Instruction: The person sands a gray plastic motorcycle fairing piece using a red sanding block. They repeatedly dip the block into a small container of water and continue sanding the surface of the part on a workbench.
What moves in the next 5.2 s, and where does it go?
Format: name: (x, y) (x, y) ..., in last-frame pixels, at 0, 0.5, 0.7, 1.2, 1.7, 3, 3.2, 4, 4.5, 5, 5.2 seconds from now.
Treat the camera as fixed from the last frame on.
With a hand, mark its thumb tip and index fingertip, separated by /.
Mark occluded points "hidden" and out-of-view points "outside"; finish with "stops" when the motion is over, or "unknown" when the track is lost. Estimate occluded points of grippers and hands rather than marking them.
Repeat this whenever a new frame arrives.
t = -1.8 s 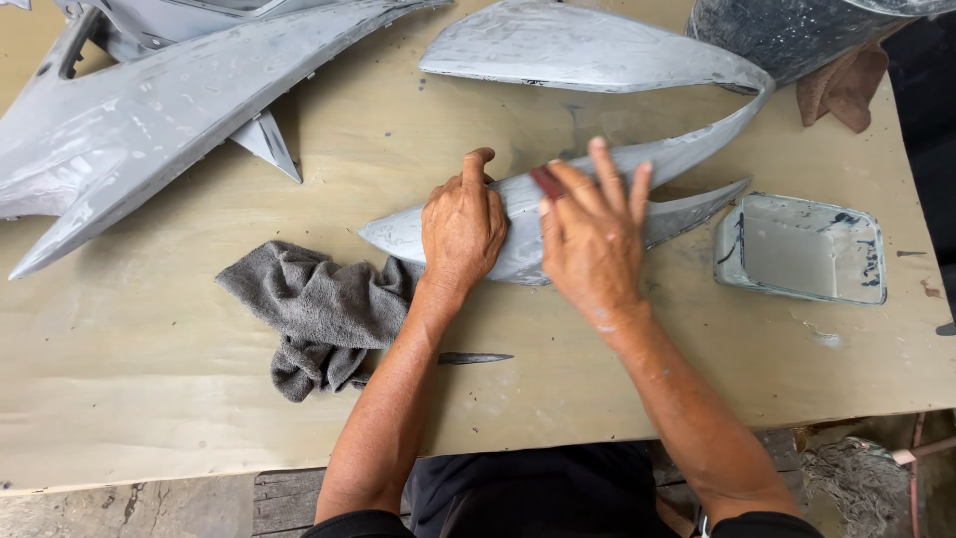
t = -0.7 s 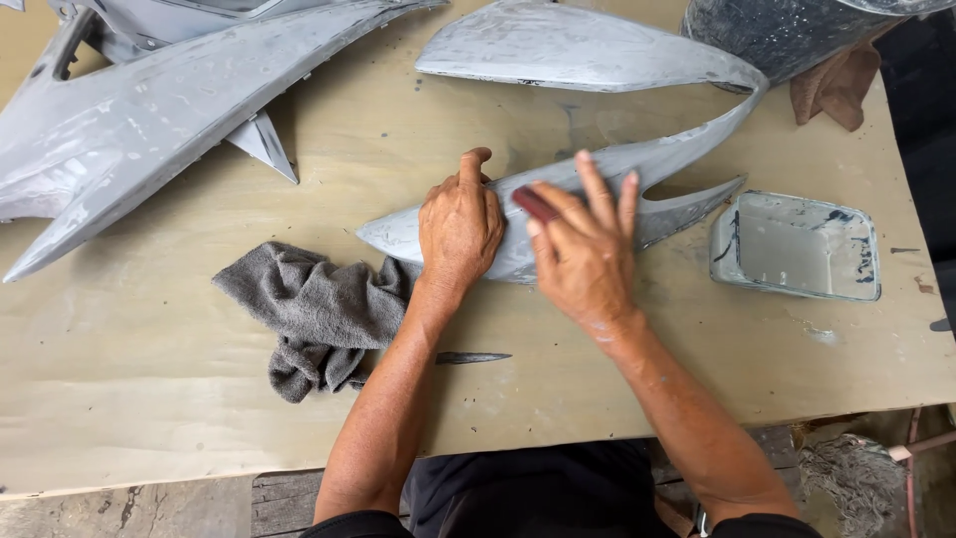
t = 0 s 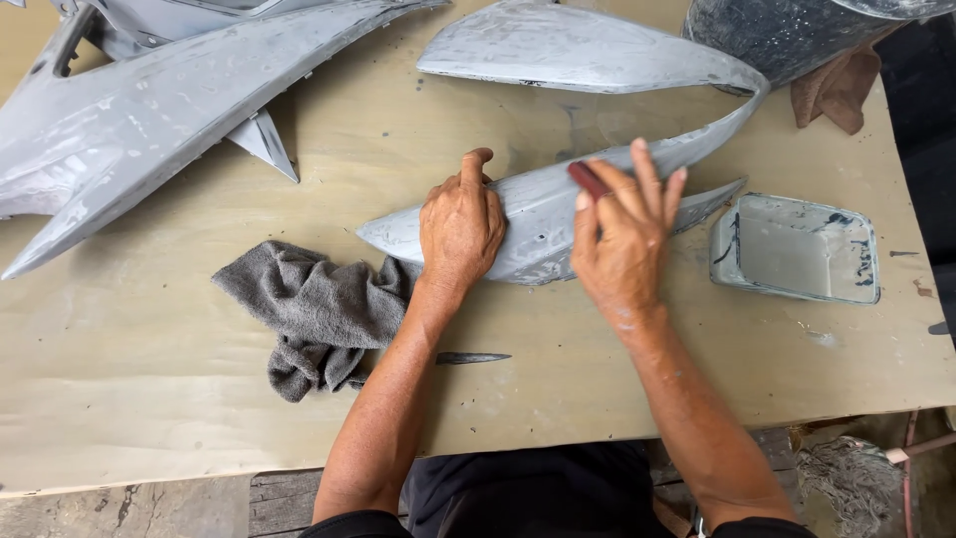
red sanding block: (587, 179) (576, 180) (544, 195) (565, 179) (577, 163) (567, 161) (552, 164) (541, 156) (596, 142) (610, 138) (602, 138)
right hand: (583, 191)/(579, 180) (574, 194)/(569, 179) (545, 205)/(543, 196) (563, 189)/(558, 182) (576, 176)/(576, 177) (567, 175)/(563, 168) (551, 177)/(547, 170) (542, 169)/(553, 178) (597, 150)/(608, 170) (613, 146)/(620, 161) (605, 143)/(615, 161)

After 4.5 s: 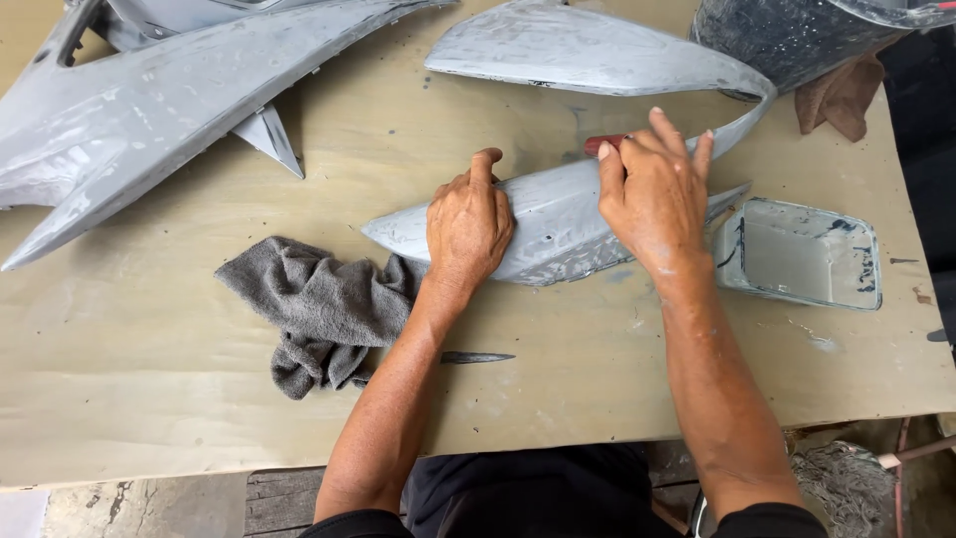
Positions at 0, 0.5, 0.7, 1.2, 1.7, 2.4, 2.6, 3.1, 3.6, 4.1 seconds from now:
red sanding block: (603, 145) (617, 142) (609, 141) (621, 138) (602, 143) (556, 157) (549, 161) (532, 168) (568, 163) (602, 148)
left hand: (489, 190)/(497, 159) (490, 190)/(498, 159) (488, 192)/(496, 160) (488, 190)/(497, 162) (490, 190)/(499, 161) (489, 192)/(496, 162) (490, 191)/(499, 162) (490, 192)/(498, 162) (504, 184)/(508, 165) (523, 187)/(529, 175)
right hand: (605, 153)/(615, 173) (621, 149)/(626, 164) (613, 146)/(622, 164) (623, 141)/(632, 165) (604, 150)/(612, 165) (559, 169)/(570, 183) (549, 172)/(555, 180) (535, 181)/(538, 185) (570, 175)/(569, 179) (608, 157)/(613, 176)

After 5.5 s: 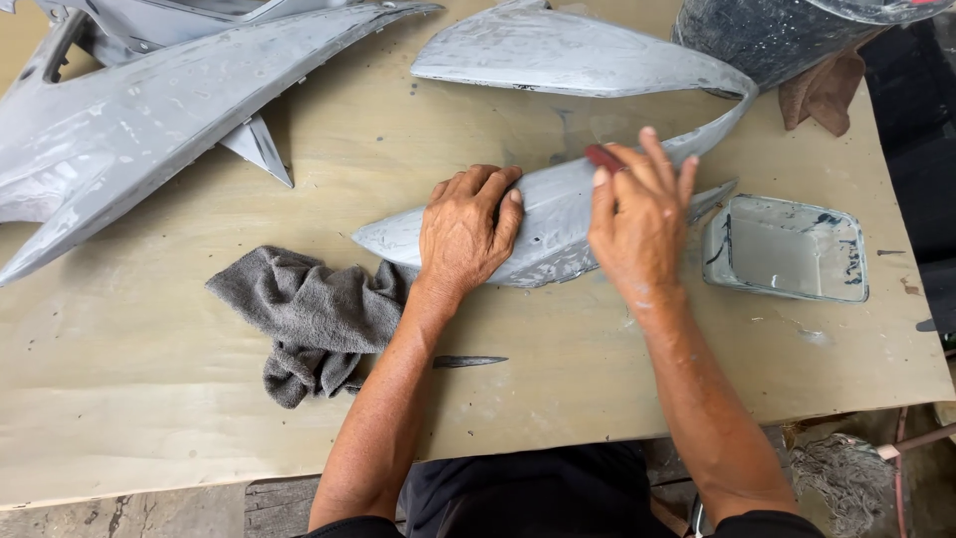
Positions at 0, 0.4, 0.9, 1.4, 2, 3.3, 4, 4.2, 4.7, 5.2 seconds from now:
red sanding block: (603, 158) (613, 156) (578, 177) (550, 192) (575, 174) (550, 183) (526, 193) (558, 170) (558, 168) (548, 176)
left hand: (514, 194)/(519, 171) (513, 192)/(516, 170) (505, 193)/(512, 172) (497, 194)/(508, 169) (489, 195)/(502, 163) (482, 192)/(498, 158) stops
right hand: (602, 173)/(597, 171) (609, 171)/(604, 170) (577, 190)/(571, 184) (546, 207)/(540, 194) (573, 187)/(570, 182) (547, 197)/(546, 187) (524, 205)/(522, 196) (558, 184)/(556, 176) (556, 184)/(557, 178) (547, 193)/(543, 179)

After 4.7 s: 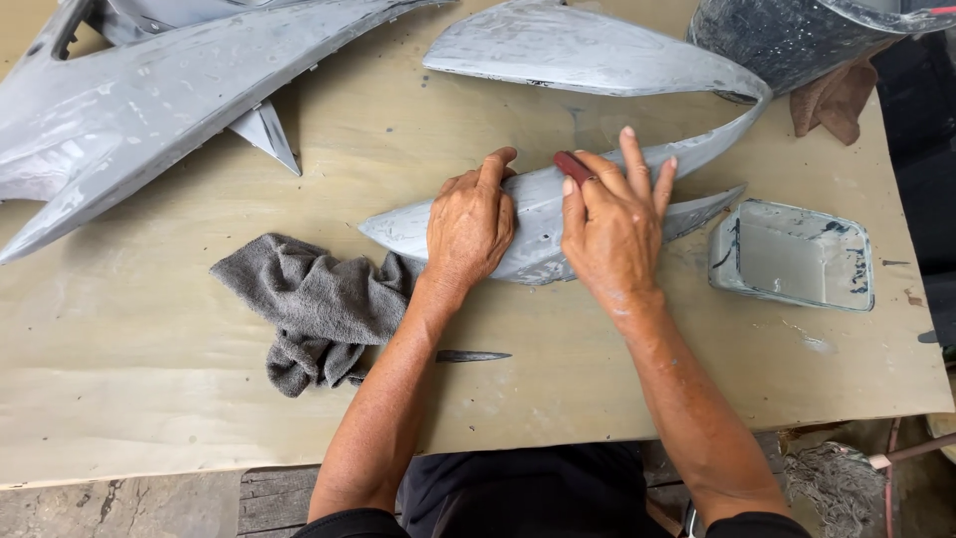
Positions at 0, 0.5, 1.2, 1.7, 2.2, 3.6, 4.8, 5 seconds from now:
red sanding block: (572, 167) (561, 175) (563, 183) (617, 166) (658, 148) (583, 166) (784, 213) (757, 226)
left hand: (495, 190)/(512, 152) (495, 190)/(514, 152) (502, 189)/(513, 155) (539, 201)/(531, 167) (541, 198)/(554, 174) (550, 197)/(548, 163) (576, 209)/(582, 169) (714, 269)/(742, 229)
right hand: (569, 183)/(570, 178) (560, 192)/(556, 178) (563, 195)/(556, 188) (616, 181)/(609, 179) (650, 159)/(645, 162) (582, 179)/(580, 179) (786, 220)/(780, 242) (756, 238)/(762, 245)

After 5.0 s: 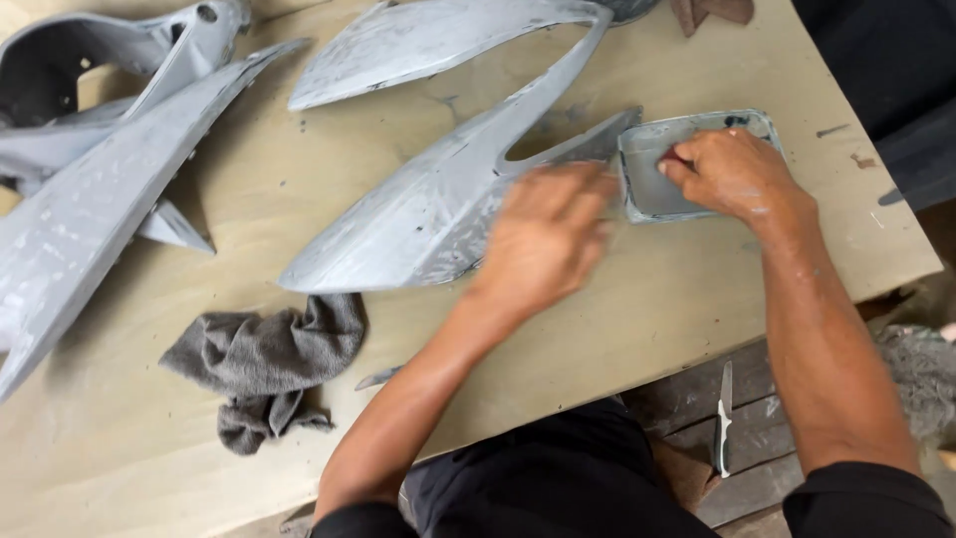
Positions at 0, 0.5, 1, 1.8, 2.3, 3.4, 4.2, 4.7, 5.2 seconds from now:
red sanding block: (671, 155) (710, 166) (713, 153) (440, 165) (435, 193) (464, 168) (482, 156) (473, 185) (448, 219)
left hand: (597, 223)/(607, 177) (689, 187)/(687, 191) (684, 186)/(681, 179) (355, 208)/(361, 223) (360, 214)/(369, 222) (364, 214)/(373, 215) stops
right hand: (672, 168)/(686, 173) (730, 199)/(719, 192) (720, 167)/(737, 174) (443, 187)/(434, 164) (430, 209)/(435, 190) (459, 187)/(457, 164) (479, 172)/(479, 156) (469, 203)/(464, 170) (446, 235)/(431, 204)

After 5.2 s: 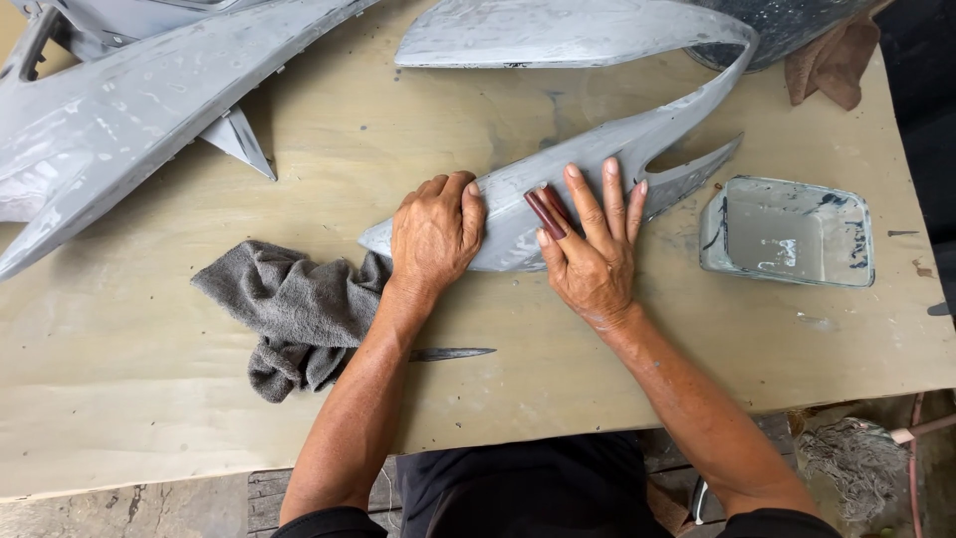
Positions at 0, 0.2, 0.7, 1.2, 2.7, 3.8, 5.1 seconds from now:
red sanding block: (550, 212) (591, 183) (588, 186) (549, 206) (616, 157) (570, 181) (566, 160)
left hand: (471, 187)/(471, 182) (471, 186)/(470, 183) (470, 186)/(471, 184) (471, 186)/(472, 182) (472, 185)/(473, 182) (473, 186)/(474, 182) (512, 211)/(490, 163)
right hand: (543, 227)/(537, 193) (584, 200)/(584, 161) (579, 201)/(579, 162) (549, 218)/(543, 189) (612, 173)/(605, 161) (569, 195)/(567, 178) (561, 170)/(562, 171)

